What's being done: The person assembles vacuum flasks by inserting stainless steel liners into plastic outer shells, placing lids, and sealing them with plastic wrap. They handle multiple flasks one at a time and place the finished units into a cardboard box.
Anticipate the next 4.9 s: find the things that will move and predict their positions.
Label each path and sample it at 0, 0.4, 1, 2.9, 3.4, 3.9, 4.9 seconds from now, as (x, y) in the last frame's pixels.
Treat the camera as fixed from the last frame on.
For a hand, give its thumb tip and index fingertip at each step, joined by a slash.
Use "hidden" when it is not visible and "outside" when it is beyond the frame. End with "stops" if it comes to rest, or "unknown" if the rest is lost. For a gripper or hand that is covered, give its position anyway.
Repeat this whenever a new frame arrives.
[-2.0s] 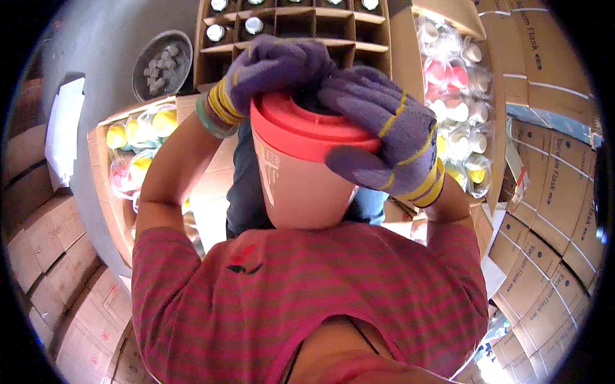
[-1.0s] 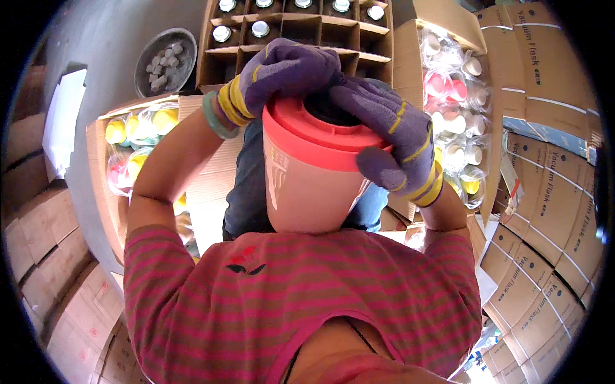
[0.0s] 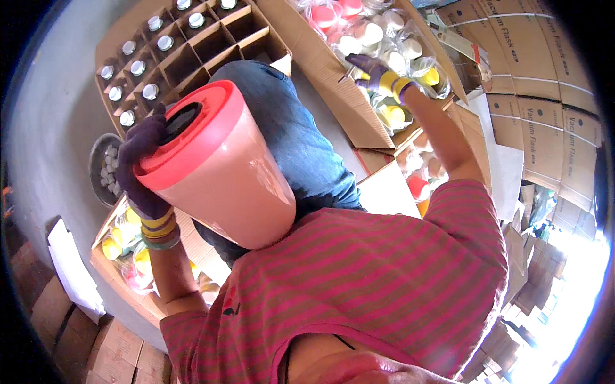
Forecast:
pink vacuum flask with red cap and base: (219, 168) (235, 191) (259, 216) (274, 217) (285, 217) (337, 192) (227, 176)
small metal pronged tool: (347, 75) (345, 48) (278, 180) (302, 151) (296, 133) (359, 109) (326, 85)
left hand: (144, 153)/(156, 140) (174, 223)/(183, 195) (240, 257)/(227, 215) (271, 238)/(250, 210) (286, 212)/(264, 197) (362, 162)/(352, 142) (199, 162)/(177, 125)
right hand: (355, 80)/(348, 54) (345, 54)/(353, 52) (315, 161)/(271, 152) (340, 137)/(304, 116) (306, 152)/(292, 120) (326, 98)/(349, 104) (327, 84)/(328, 62)

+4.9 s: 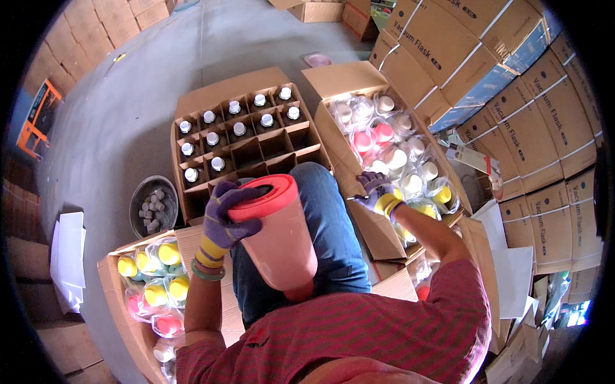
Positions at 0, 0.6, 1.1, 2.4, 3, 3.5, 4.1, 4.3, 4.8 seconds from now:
pink vacuum flask with red cap and base: (277, 240) (246, 245) (248, 229) (426, 231) (425, 149) (407, 146) (411, 150) stops
beige plastic flask shell: (404, 123) (404, 123) (404, 123) (419, 134) (343, 90) (222, 136) (228, 225) (231, 221) (270, 171)
clear plastic bag: (404, 127) (404, 127) (404, 127) (416, 133) (345, 66) (209, 110) (238, 201) (238, 191) (306, 163)
left hand: (260, 224)/(253, 193) (181, 230)/(194, 215) (176, 206)/(198, 196) (409, 130)/(407, 130) (280, 30)/(287, 30) (115, 113)/(130, 104) (310, 249)/(314, 221) (347, 237)/(344, 217) (242, 218)/(201, 179)
right hand: (357, 198)/(360, 180) (290, 263)/(276, 223) (280, 243)/(273, 230) (419, 257)/(423, 255) (417, 164)/(418, 168) (400, 158)/(404, 156) (259, 212)/(271, 174) (292, 206)/(297, 175) (294, 208)/(304, 168)

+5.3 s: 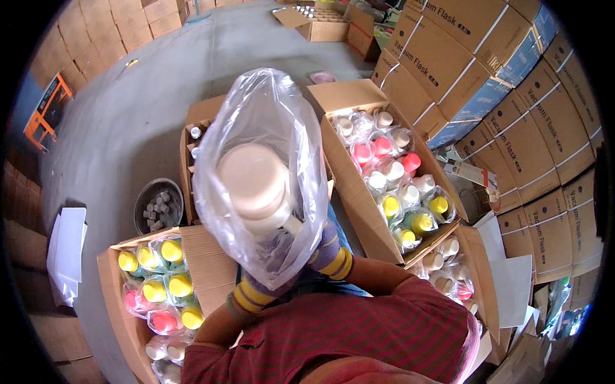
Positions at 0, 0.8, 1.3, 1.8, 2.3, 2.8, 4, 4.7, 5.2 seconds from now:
beige plastic flask shell: (258, 190) (303, 205) (279, 237) (278, 237) (289, 241) (292, 235) stops
clear plastic bag: (261, 173) (258, 209) (259, 171) hidden hidden hidden hidden hidden hidden
round beige flask base with black center: hidden hidden (266, 199) (261, 190) (270, 184) (273, 180) (242, 128) (248, 136) (278, 156)
left hand: (291, 265)/(286, 241) (243, 230)/(234, 215) (251, 182)/(256, 166) (225, 205)/(247, 196) (251, 188)/(262, 174) (273, 234)/(269, 191) (232, 147)/(226, 133) (239, 146)/(234, 141) (232, 180)/(221, 169)
right hand: (284, 245)/(299, 194) (353, 223)/(350, 181) (296, 206)/(285, 178) (316, 239)/(306, 232) (302, 188)/(286, 172) (319, 162)/(304, 161) (273, 133)/(268, 120) (258, 157)/(249, 130) (283, 157)/(276, 152)

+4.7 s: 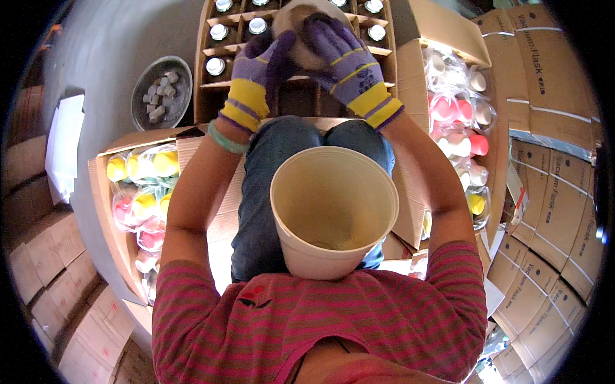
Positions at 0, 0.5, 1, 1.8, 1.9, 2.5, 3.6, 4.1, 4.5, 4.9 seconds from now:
beige plastic flask shell: (332, 213) (332, 213) (332, 213) (327, 223) (328, 223) (354, 229) (367, 250) (350, 240) (337, 224) (340, 225)
round beige flask base with black center: (309, 34) (341, 68) (344, 72) (344, 72) (344, 72) (344, 72) (344, 72) (344, 72) (344, 72) (331, 35)
silver flask liner: hidden (257, 62) (287, 42) (347, 202) (348, 211) (358, 220) (374, 267) (360, 240) (359, 223) (359, 223)
left hand: (289, 47)/(283, 34) (265, 70)/(253, 53) (287, 60)/(284, 2) (292, 207)/(310, 172) (301, 211)/(318, 173) (358, 258)/(323, 156) (362, 292)/(362, 208) (349, 269)/(353, 202) (290, 237)/(311, 183) (312, 75)/(312, 53)
right hand: (315, 69)/(315, 27) (348, 73)/(339, 59) (427, 52)/(361, 38) (399, 194)/(372, 115) (371, 199)/(354, 122) (384, 221)/(365, 179) (386, 264)/(380, 233) (366, 235)/(368, 203) (354, 83)/(348, 85) (345, 62)/(356, 47)

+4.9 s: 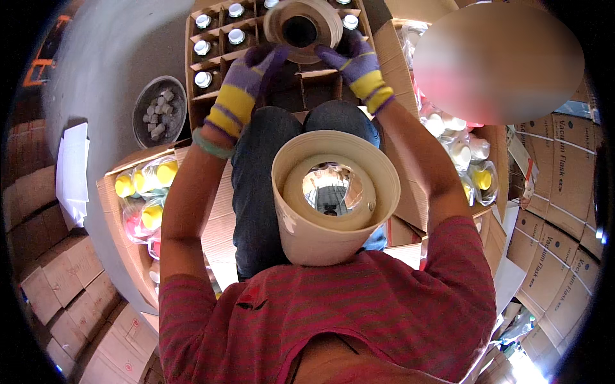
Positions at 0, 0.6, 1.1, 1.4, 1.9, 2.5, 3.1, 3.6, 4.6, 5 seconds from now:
beige plastic flask shell: (332, 204) (332, 204) (332, 204) (332, 204) (330, 212) (319, 217) (310, 211) (307, 208) (312, 206) (319, 205)
round beige flask base with black center: (301, 30) (306, 29) (348, 51) (370, 61) (337, 145) (329, 153) (311, 154) (308, 161) (317, 158) (329, 157)
left hand: (284, 67)/(283, 48) (308, 50)/outside (298, 56)/outside (274, 105)/(291, 58) (280, 124)/(328, 108) (275, 144)/(302, 110) (271, 125)/(309, 98) (262, 168)/(300, 93) (281, 138)/(300, 86) (275, 150)/(309, 89)
right hand: (318, 52)/(328, 37) (344, 68)/outside (358, 78)/outside (425, 124)/(403, 59) (398, 216)/(365, 163) (406, 186)/(353, 152) (395, 175)/(347, 137) (391, 152)/(344, 130) (403, 160)/(338, 146) (391, 148)/(344, 130)

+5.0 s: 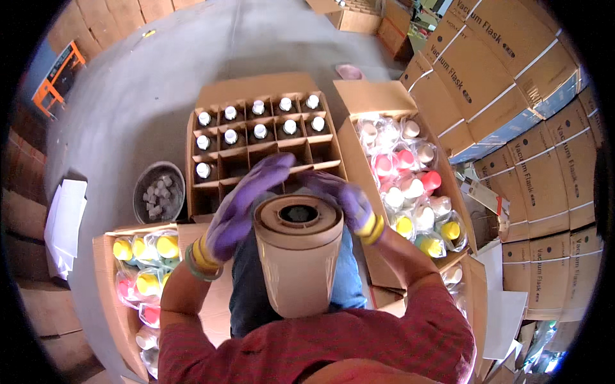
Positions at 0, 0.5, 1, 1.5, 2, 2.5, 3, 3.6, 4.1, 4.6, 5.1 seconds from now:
beige plastic flask shell: (298, 264) (298, 264) (294, 266) (304, 274) (318, 300) (314, 315) (311, 310) (308, 315) (312, 318) (311, 314) (319, 311)
round beige flask base with black center: (299, 217) (295, 215) (290, 213) (313, 223) (337, 266) (340, 290) (338, 274) (332, 294) (329, 302) (329, 298) (345, 278)
left hand: (263, 207)/(281, 170) (267, 202)/(286, 168) (267, 201)/(287, 168) (282, 213)/(288, 202) (308, 261)/(311, 249) (308, 282)/(308, 267) (307, 269)/(312, 255) (307, 289)/(304, 275) (299, 293)/(300, 284) (300, 287)/(303, 282) (315, 262)/(323, 256)
right hand: (337, 200)/(307, 198) (338, 199)/(308, 192) (344, 210)/(307, 202) (316, 225)/(298, 215) (344, 256)/(339, 238) (353, 289)/(331, 274) (335, 268)/(341, 246) (348, 300)/(336, 288) (334, 302)/(333, 288) (342, 296)/(322, 274) (346, 274)/(351, 254)

